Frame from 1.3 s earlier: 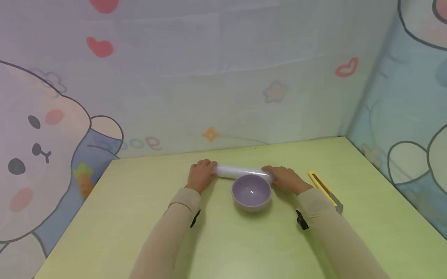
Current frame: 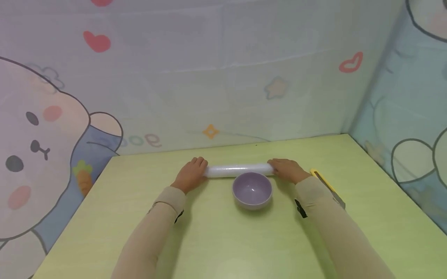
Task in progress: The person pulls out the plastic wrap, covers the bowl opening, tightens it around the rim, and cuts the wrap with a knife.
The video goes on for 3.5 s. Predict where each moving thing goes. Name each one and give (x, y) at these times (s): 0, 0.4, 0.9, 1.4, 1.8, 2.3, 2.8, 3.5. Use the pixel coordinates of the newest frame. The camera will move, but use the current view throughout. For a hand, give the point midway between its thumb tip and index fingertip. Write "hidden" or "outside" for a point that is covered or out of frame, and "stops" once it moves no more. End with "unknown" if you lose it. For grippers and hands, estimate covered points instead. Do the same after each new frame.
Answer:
left hand: (205, 170) (204, 170) (202, 171) (203, 170) (205, 163) (209, 162) (208, 156) (208, 154)
right hand: (267, 167) (267, 167) (266, 167) (266, 167) (267, 168) (266, 167) (265, 167) (251, 165)

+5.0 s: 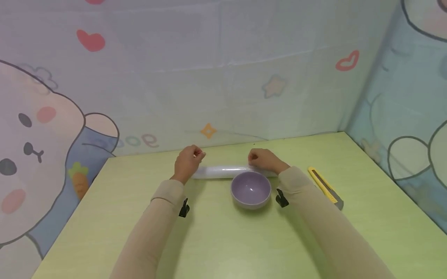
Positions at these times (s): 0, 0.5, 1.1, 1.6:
right hand: (247, 161) (257, 169) (260, 160) (266, 165)

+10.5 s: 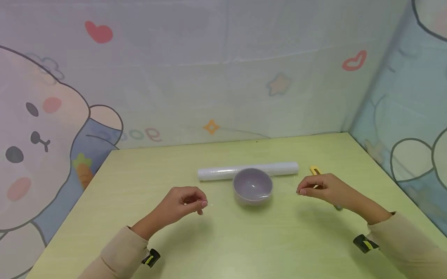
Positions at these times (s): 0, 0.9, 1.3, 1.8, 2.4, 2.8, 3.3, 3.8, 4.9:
left hand: (206, 201) (211, 212) (213, 208) (217, 198) (223, 200) (228, 191) (232, 188) (246, 187) (242, 188)
right hand: (294, 190) (289, 201) (283, 194) (276, 191) (272, 190) (268, 188) (266, 185) (258, 190) (261, 191)

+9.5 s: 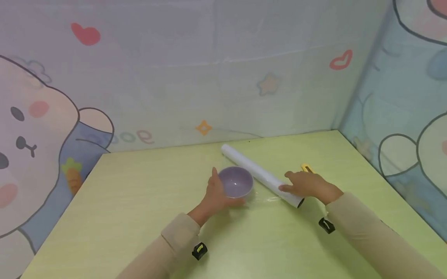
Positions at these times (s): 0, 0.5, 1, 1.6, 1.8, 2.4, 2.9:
roll of plastic wrap: (260, 174) (260, 175) (259, 178) (265, 180) (267, 181) (272, 187) (271, 187)
right hand: (277, 182) (263, 176) (263, 179) (267, 183) (269, 184) (272, 189) (269, 181)

